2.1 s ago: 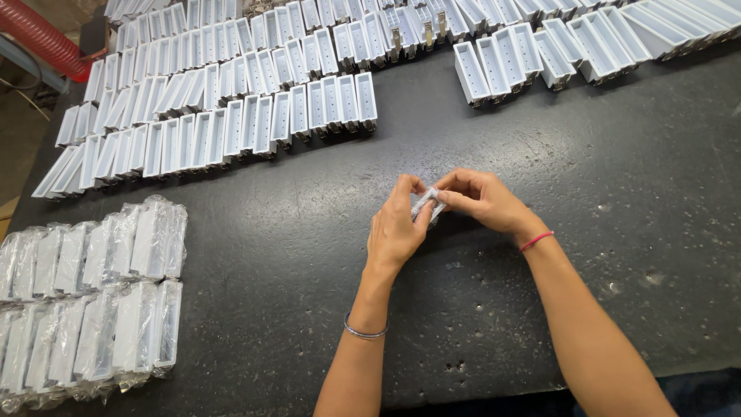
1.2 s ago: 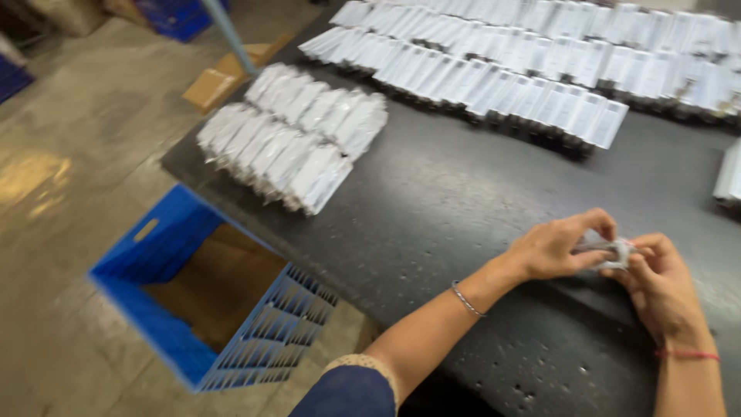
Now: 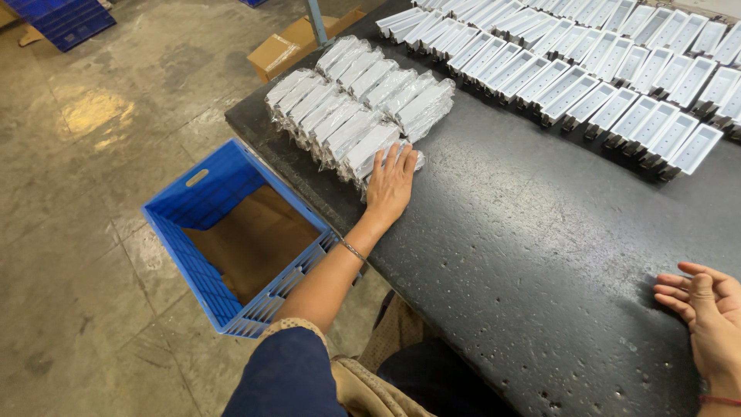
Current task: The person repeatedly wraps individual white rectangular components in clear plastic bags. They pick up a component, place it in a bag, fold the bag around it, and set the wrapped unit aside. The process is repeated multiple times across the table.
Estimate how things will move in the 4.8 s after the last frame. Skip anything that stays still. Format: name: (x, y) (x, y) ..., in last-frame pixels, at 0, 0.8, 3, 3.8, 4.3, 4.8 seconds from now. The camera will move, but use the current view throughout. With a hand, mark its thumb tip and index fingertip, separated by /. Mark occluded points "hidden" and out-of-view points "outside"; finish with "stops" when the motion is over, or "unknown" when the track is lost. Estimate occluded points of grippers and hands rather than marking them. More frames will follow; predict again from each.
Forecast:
clear plastic bag: hidden hidden outside (654, 276) (630, 263) (618, 268)
left hand: (407, 171)/(413, 150) (368, 157)/(368, 133) unknown

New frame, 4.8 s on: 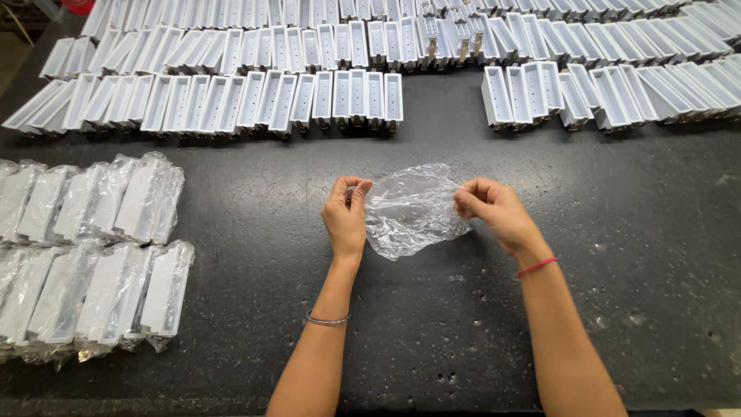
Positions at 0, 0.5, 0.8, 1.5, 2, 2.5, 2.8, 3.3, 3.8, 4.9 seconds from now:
clear plastic bag: (413, 210) (410, 217) (426, 179) (453, 206) (416, 209) (397, 208) (385, 218) (386, 212) (380, 211) (394, 204)
white rectangular component: (496, 97) (496, 97) (496, 97) (496, 97) (496, 97) (496, 97) (496, 97) (496, 97) (493, 144) (403, 196)
left hand: (369, 181)/(366, 187) (373, 182)/(359, 183) (385, 191)/(374, 183) (399, 207)/(398, 205) (363, 194)/(356, 197) (366, 187)/(362, 173) (410, 212)/(398, 184) (433, 216)/(409, 177) (431, 232)/(415, 190) (448, 222)/(451, 199)
right hand: (461, 194)/(456, 197) (437, 229)/(429, 184) (450, 201)/(457, 156) (419, 233)/(423, 186) (413, 253)/(419, 183) (411, 250)/(407, 196) (429, 249)/(423, 205) (489, 160)/(497, 139) (487, 168)/(504, 174) (447, 220)/(438, 213)

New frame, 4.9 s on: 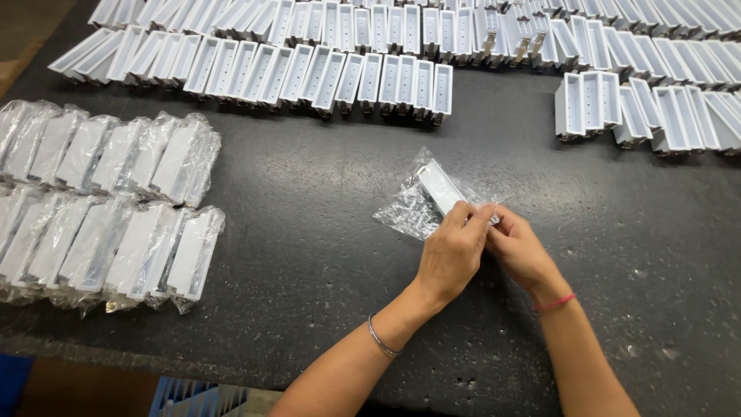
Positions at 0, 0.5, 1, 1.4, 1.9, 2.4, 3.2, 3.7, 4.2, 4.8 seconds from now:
clear plastic bag: (428, 199) (433, 201) (432, 199) (439, 260) (438, 276) (440, 235) (453, 226) (445, 243) (457, 242) (453, 242)
white rectangular component: (443, 192) (425, 200) (424, 198) (430, 267) (436, 284) (446, 243) (466, 240) (450, 250) stops
left hand: (487, 226)/(493, 203) (488, 225)/(492, 202) (486, 225)/(489, 200) (448, 210)/(424, 176) (459, 245)/(446, 230) (441, 191)/(436, 195) (459, 224)/(454, 214) (452, 209)/(438, 208) (460, 229)/(464, 207) (471, 234)/(459, 198)
right hand: (480, 223)/(470, 215) (469, 234)/(463, 236) (460, 229)/(456, 224) (468, 268)/(458, 259) (466, 250)/(471, 200) (463, 235)/(452, 218) (482, 230)/(473, 214) (464, 244)/(456, 222) (474, 240)/(464, 220) (468, 250)/(460, 219)

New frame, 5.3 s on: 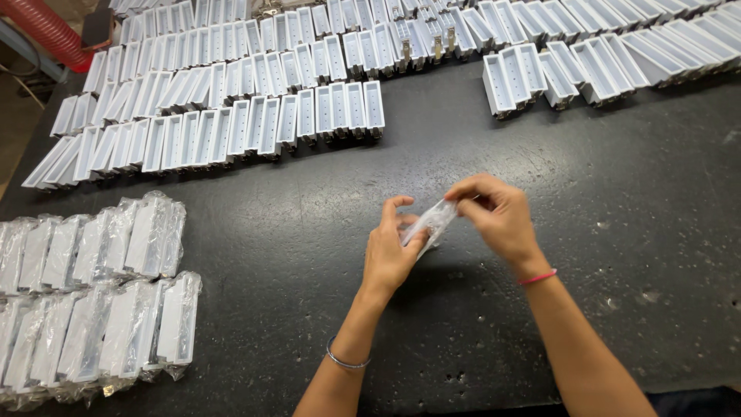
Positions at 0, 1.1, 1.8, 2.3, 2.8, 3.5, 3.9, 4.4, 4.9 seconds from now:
left hand: (428, 230)/(410, 200) (427, 230)/(411, 208) (419, 230)/(430, 203) (422, 231)/(430, 205) (425, 233)/(423, 210) (435, 226)/(415, 223) stops
right hand: (456, 204)/(446, 198) (444, 219)/(433, 213) (442, 204)/(429, 199) (446, 210)/(429, 207) (443, 213)/(429, 209) (441, 216)/(428, 211) (438, 227)/(429, 214) (443, 220)/(428, 217) (444, 217)/(435, 215)

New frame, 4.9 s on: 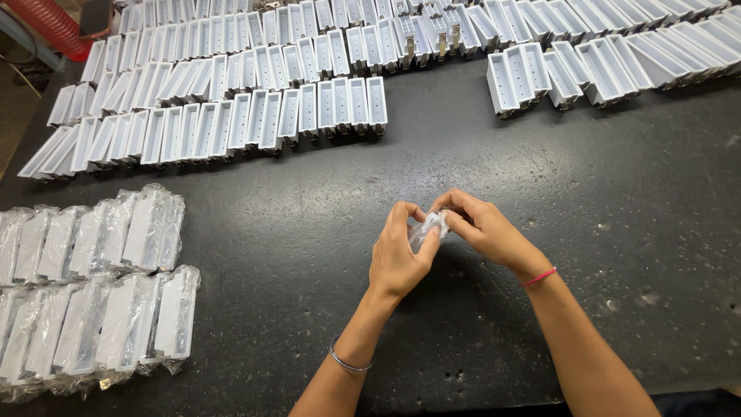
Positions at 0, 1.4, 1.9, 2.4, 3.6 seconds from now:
clear plastic bag: (427, 231) (426, 232) (429, 231) (443, 213) (197, 204)
white rectangular component: (426, 233) (426, 233) (429, 233) (444, 214) (197, 209)
left hand: (435, 230)/(418, 217) (425, 233)/(419, 222) (429, 237)/(425, 229) (445, 222)/(441, 213) (208, 208)/(209, 183)
right hand: (444, 215)/(436, 213) (441, 215)/(433, 217) (441, 217)/(433, 219) (459, 204)/(443, 202) (437, 213)/(429, 190)

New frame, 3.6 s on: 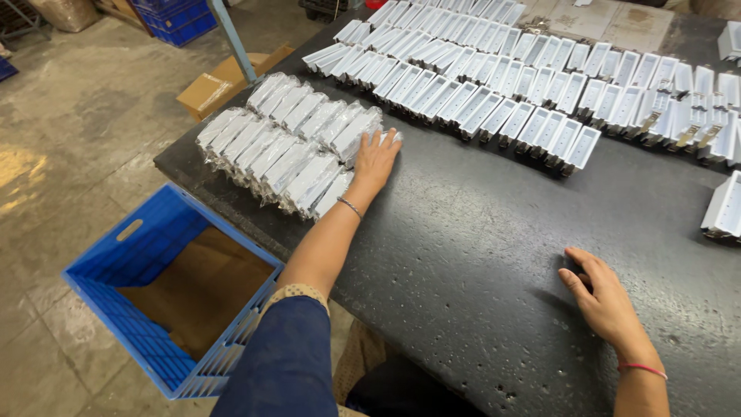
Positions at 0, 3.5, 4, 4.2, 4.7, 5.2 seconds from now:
right hand: (563, 272)/(569, 250) outside outside outside outside outside

